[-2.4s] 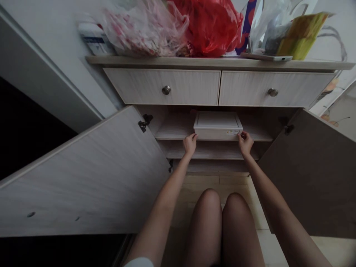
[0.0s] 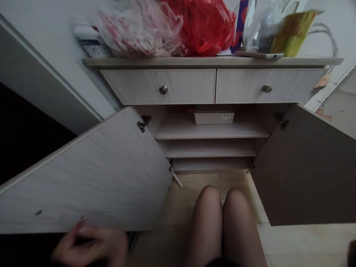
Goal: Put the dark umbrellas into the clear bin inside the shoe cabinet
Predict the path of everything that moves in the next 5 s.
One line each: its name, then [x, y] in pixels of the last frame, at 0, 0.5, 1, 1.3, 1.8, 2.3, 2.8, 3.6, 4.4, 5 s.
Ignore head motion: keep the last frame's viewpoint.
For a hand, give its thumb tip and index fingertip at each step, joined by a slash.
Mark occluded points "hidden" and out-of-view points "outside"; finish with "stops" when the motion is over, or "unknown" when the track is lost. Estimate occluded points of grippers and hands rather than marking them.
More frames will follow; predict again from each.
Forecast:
left wooden cabinet door: [97, 179] [134, 165] [164, 153] [175, 148] [180, 144] [179, 141] [178, 141] [176, 145] stops
right wooden cabinet door: [306, 171] [294, 165] [278, 158] [266, 153] [253, 145] [251, 141] [251, 140] [254, 146] [254, 146] [252, 142]

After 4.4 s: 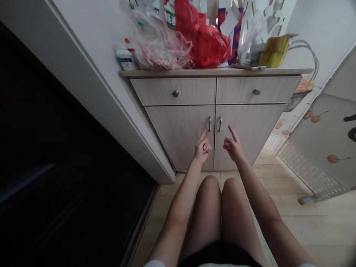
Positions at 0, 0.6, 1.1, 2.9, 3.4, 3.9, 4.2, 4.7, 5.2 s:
white shoe box: [216, 117] [216, 117] [216, 117] [216, 117] [218, 115] [211, 118] [198, 119] [180, 122] [180, 122]
left wooden cabinet door: [184, 137] [184, 138] [179, 144] [121, 164] stops
right wooden cabinet door: [246, 136] [247, 136] [253, 142] [290, 158] stops
left hand: [206, 138]/[206, 131] [210, 132]/[210, 131] [194, 154]/[193, 154] [166, 164]/[160, 157] [209, 119]/[209, 113] [199, 121]/[200, 115] [187, 124]/[188, 119] [174, 123]/[172, 121] [182, 124]/[180, 121]
right hand: [226, 137]/[226, 127] [220, 129]/[219, 130] [240, 150]/[241, 151] [291, 171]/[293, 164] unknown

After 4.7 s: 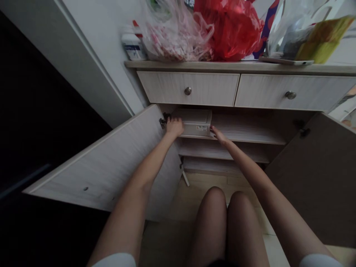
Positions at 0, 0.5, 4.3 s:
left hand: [184, 124]/[182, 120] [193, 126]/[191, 121] [194, 126]/[190, 121]
right hand: [212, 125]/[209, 125] [217, 122]/[211, 124] [258, 126]/[274, 124]

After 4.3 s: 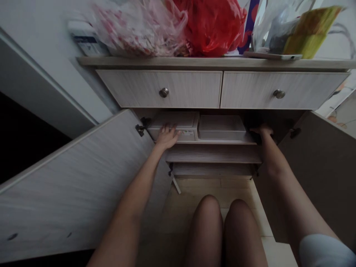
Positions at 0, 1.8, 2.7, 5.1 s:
left wooden cabinet door: [95, 189] hidden [179, 154] [176, 154]
right wooden cabinet door: [317, 182] [326, 201] [264, 163] [261, 155]
navy folded umbrella: [251, 131] [259, 139] stops
dark patterned folded umbrella: [258, 132] [269, 140] stops
right hand: [249, 127]/[264, 123] outside [238, 150]/[236, 153] [245, 145]/[245, 161]

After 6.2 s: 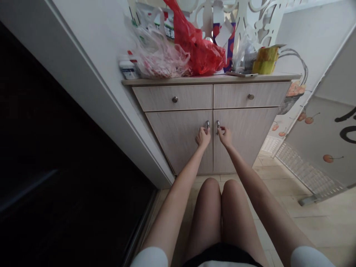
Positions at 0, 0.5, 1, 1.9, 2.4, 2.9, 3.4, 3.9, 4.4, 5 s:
left wooden cabinet door: [183, 141] [183, 142] [180, 147] [153, 168] [135, 171] [124, 166] stops
right wooden cabinet door: [243, 139] [243, 140] [248, 144] [269, 155] [294, 159] [296, 157] stops
clear plastic bin: hidden hidden hidden [217, 126] [217, 126] [217, 126] [217, 126] [219, 130] [222, 166] [222, 170]
left hand: [209, 128]/[207, 132] [208, 132]/[208, 133] [199, 148]/[200, 148] [135, 186]/[134, 182] [110, 188]/[108, 191] [127, 180]/[126, 175] [203, 131]/[205, 128] [201, 137]/[204, 136] [199, 178]/[203, 177] [199, 168]/[202, 166]
right hand: [218, 127]/[219, 130] [219, 131]/[218, 131] [230, 144]/[230, 144] [282, 172]/[280, 170] [332, 180]/[329, 182] [296, 167]/[297, 164] [234, 130]/[232, 127] [236, 135]/[235, 135] [245, 176]/[241, 176] [245, 179]/[241, 181]

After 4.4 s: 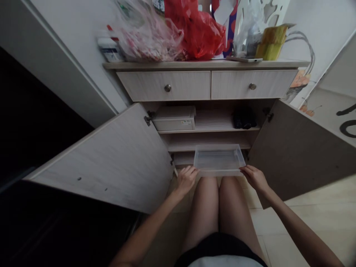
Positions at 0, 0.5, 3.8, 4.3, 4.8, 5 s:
dark patterned folded umbrella: [245, 119] [245, 119] [244, 119] [229, 137] [219, 160] [219, 160]
left hand: [195, 172]/[200, 171] [196, 163]/[199, 160] [194, 165]/[197, 161] unknown
right hand: [242, 170]/[238, 171] [242, 174]/[238, 175] [243, 128]/[244, 123] [243, 141]/[243, 138] [237, 160]/[232, 157] [240, 161]/[232, 159]

